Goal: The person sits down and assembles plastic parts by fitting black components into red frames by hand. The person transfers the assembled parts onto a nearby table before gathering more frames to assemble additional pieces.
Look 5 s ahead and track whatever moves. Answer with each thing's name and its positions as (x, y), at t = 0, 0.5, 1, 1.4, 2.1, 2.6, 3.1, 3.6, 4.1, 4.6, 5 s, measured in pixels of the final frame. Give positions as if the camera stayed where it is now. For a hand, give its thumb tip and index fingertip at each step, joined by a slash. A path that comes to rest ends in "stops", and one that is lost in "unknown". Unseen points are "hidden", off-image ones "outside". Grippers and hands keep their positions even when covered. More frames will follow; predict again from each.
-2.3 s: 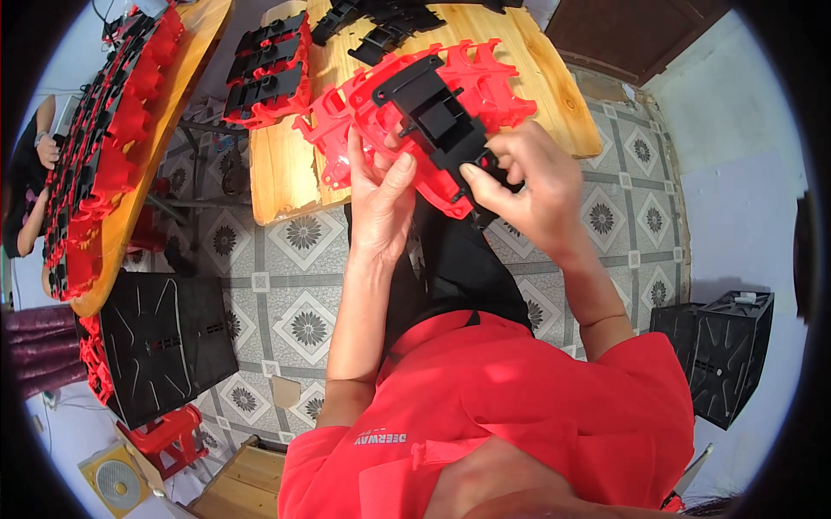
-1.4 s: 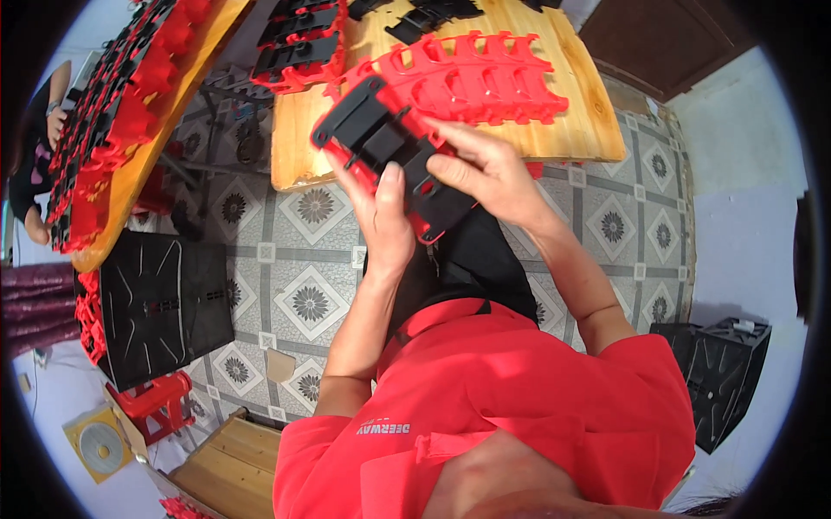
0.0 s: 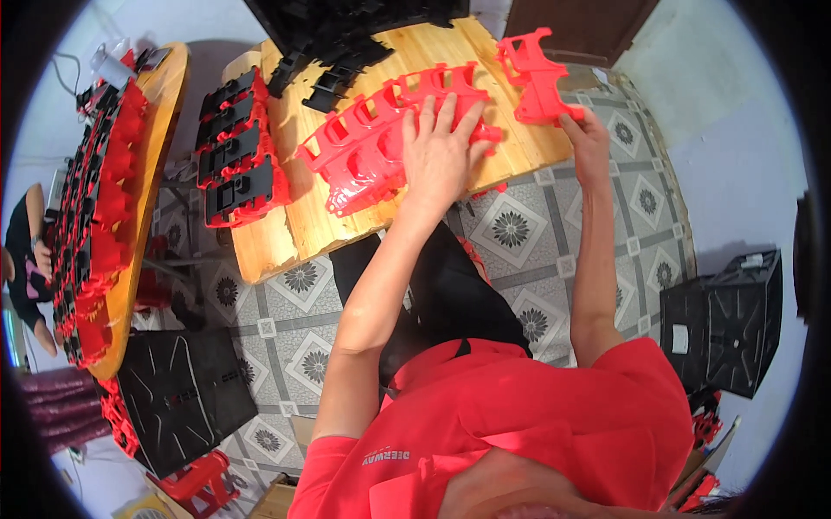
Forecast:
red plastic frame: (536, 78) (315, 217) (324, 267) (334, 266) (329, 271) (321, 212) (331, 220) (324, 234) (321, 225) (335, 158) (335, 134)
black plastic plate: (331, 86) (324, 92) (382, 67) (379, 75) (378, 67) (356, 46) (328, 199) (330, 222) (323, 227) (332, 146) (328, 120)
stack of nested red frames: (390, 140) (378, 137) (378, 137) (378, 137) (378, 137) (378, 137) (378, 137) (378, 137) (420, 124) (463, 103) (455, 103)
left hand: (488, 143)/(468, 95) (322, 232)/(284, 202) (285, 293)/(294, 248) (298, 292)/(299, 248) (293, 291)/(295, 254) (286, 236)/(278, 208) (315, 225)/(280, 207) (319, 231)/(281, 211) (292, 234)/(305, 210) (318, 149)/(313, 154) (307, 126)/(302, 153)
right hand: (553, 117)/(549, 109) (321, 82)/(327, 62) (380, 60)/(374, 52) (382, 87)/(367, 66) (377, 44)/(364, 43) (363, 24)/(358, 20) (348, 210)/(373, 186) (356, 229)/(339, 191) (387, 171)/(365, 136) (433, 140)/(419, 105) (326, 74)/(327, 54)

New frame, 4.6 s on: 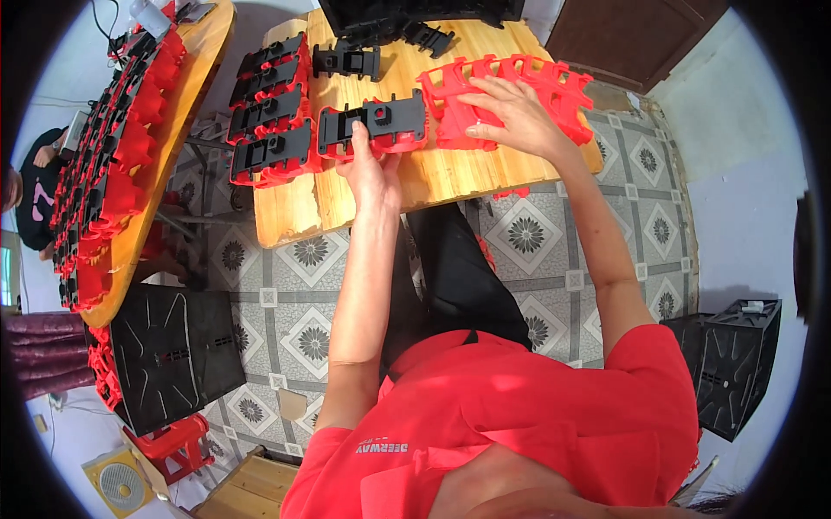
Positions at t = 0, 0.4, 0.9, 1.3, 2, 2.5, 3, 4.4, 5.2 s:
red plastic frame: (374, 132) (376, 110) (355, 66) (358, 52) stops
black plastic plate: (373, 121) (371, 96) (347, 52) (356, 37) stops
red plastic frame: hidden hidden hidden (574, 105) (591, 94) (357, 226) (356, 222) (365, 85) (357, 80)
black plastic plate: (347, 61) (347, 61) (464, 20) (458, 166) (423, 153) (406, 161) (399, 156) (359, 71) (354, 65)
stack of nested red frames: (506, 101) (499, 99) (499, 99) (499, 99) (484, 92) (481, 95) (481, 95) (485, 97) (477, 102)
left hand: (359, 120)/(350, 126) (350, 97)/(338, 125) (334, 55)/(326, 77) (419, 71)/(379, 59) (572, 125)/(549, 65) (337, 248)/(323, 200) (339, 247)/(316, 208) (345, 69)/(330, 84) (534, 125)/(533, 93)
right hand: (473, 132)/(464, 96) (375, 51)/(378, 32) (484, 7)/(480, 4) (497, 174)/(494, 168) (597, 134)/(603, 125) (420, 152)/(399, 140) (435, 164)/(432, 147) (480, 138)/(485, 106) (550, 115)/(543, 111)

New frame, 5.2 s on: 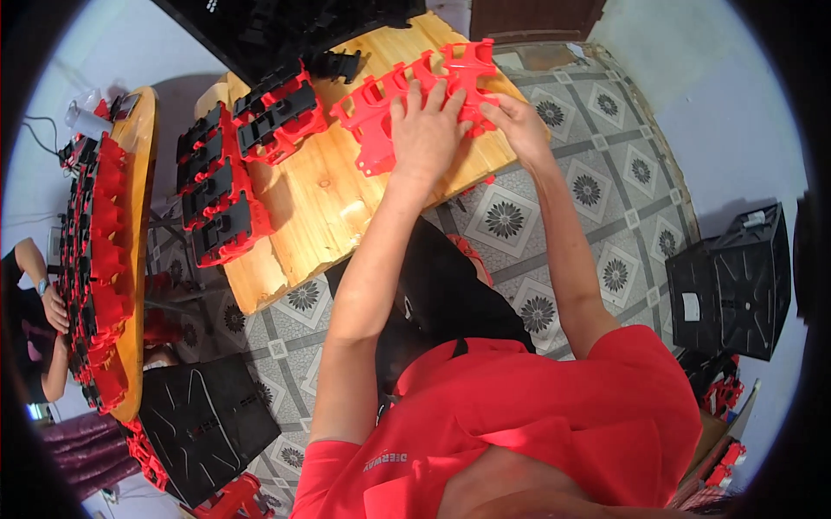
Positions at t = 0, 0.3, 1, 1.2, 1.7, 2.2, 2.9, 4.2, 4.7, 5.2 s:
red plastic frame: (473, 80) (477, 46) (357, 167) (339, 228) (364, 247) (350, 216) (341, 229) (296, 159) stops
black plastic plate: (335, 65) (335, 65) (335, 65) (343, 68) (400, 59) (407, 46) (335, 221) (290, 147) stops
red plastic frame: hidden hidden hidden hidden hidden hidden (394, 140) (450, 110) (416, 107) (386, 223)
stack of nested red frames: (403, 114) (380, 117) (376, 129) (376, 129) (376, 129) (376, 129) (376, 129) (400, 100) (383, 100) (383, 100)
left hand: (466, 119)/(455, 87) (474, 115)/(406, 60) (351, 194)/(349, 154) (312, 249)/(345, 209) (308, 267)/(364, 233) (312, 234)/(332, 204) (320, 231)/(319, 201) (419, 123)/(388, 100) (441, 126)/(359, 94) (391, 265)/(349, 208)
right hand: (480, 103)/(474, 100) (487, 96)/(484, 87) (339, 54)/(310, 43) (340, 61)/(311, 48) (422, 61)/(414, 44) (415, 57)/(412, 44) (378, 245)/(354, 224) (466, 132)/(473, 119) (478, 146)/(467, 131) (338, 30)/(325, 16)

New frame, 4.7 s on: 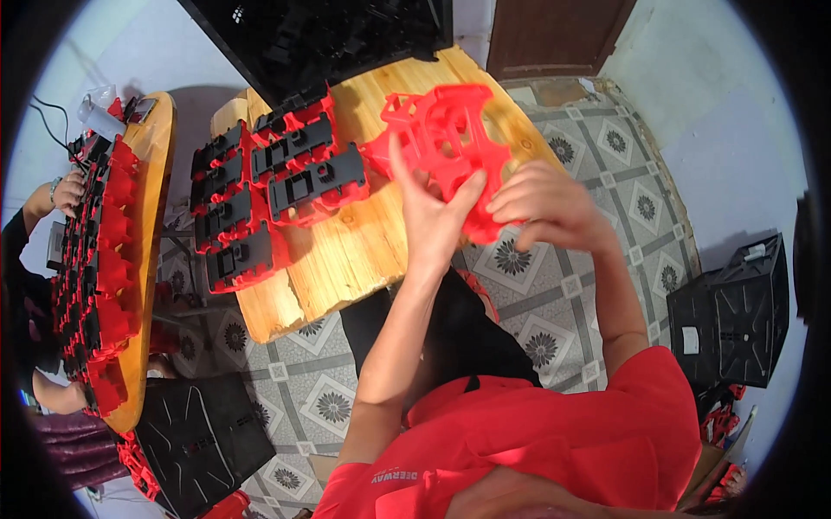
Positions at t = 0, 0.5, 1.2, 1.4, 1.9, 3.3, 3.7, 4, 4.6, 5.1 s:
red plastic frame: (457, 156) (416, 268) (419, 276) (418, 280) (410, 273) (367, 258) (354, 241) stops
black plastic plate: hidden hidden (511, 171) (515, 177) (438, 263) (359, 248) (350, 230) stops
red plastic frame: hidden hidden hidden hidden hidden (434, 144) (443, 138) (459, 145) (472, 179) (468, 281)
stack of nested red frames: (403, 130) (403, 130) (403, 130) (403, 130) (403, 130) (403, 130) (414, 136) (422, 147) stops
left hand: (479, 177)/(397, 134) (421, 311)/(375, 247) (360, 292)/(393, 259) (371, 295)/(386, 260) (401, 290)/(349, 253) (410, 270)/(365, 243) (415, 241)/(387, 198) (463, 189)/(461, 148) (492, 199)/(440, 166) (460, 309)/(439, 263)
right hand: (514, 200)/(505, 185) (368, 58)/(355, 41) (533, 194)/(522, 177) (523, 161)/(510, 148) (477, 265)/(487, 243) (396, 215)/(397, 203) (418, 162)/(443, 143) (475, 163)/(475, 153) (510, 107)/(499, 102) (452, 65)/(458, 58)

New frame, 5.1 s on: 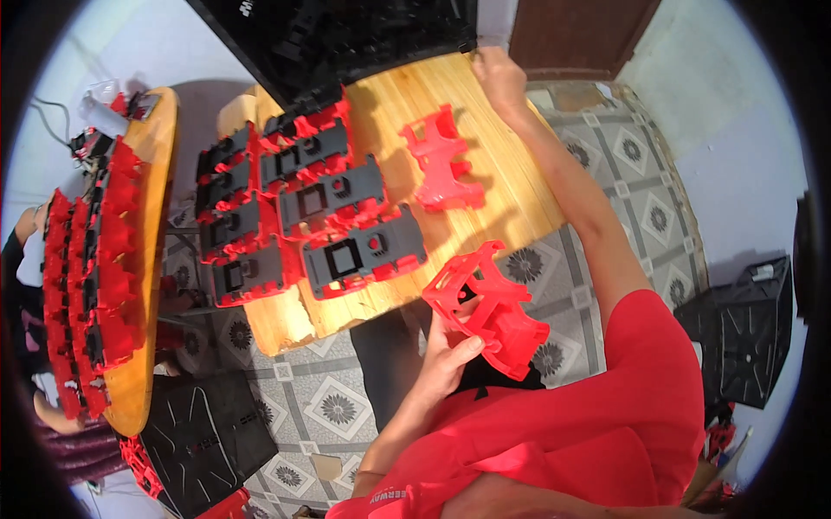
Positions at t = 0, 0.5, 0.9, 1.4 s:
red plastic frame: (486, 309) (505, 321) (512, 304) (485, 316)
black plastic plate: hidden (502, 155) (555, 176) (511, 308)
left hand: (476, 337)/(454, 282) (479, 336)/(472, 285) (464, 300)/(477, 262) (464, 298)/(473, 260)
right hand: (471, 67)/(478, 60) (536, 145)/(539, 136) (559, 188)/(557, 169) (534, 335)/(526, 328)

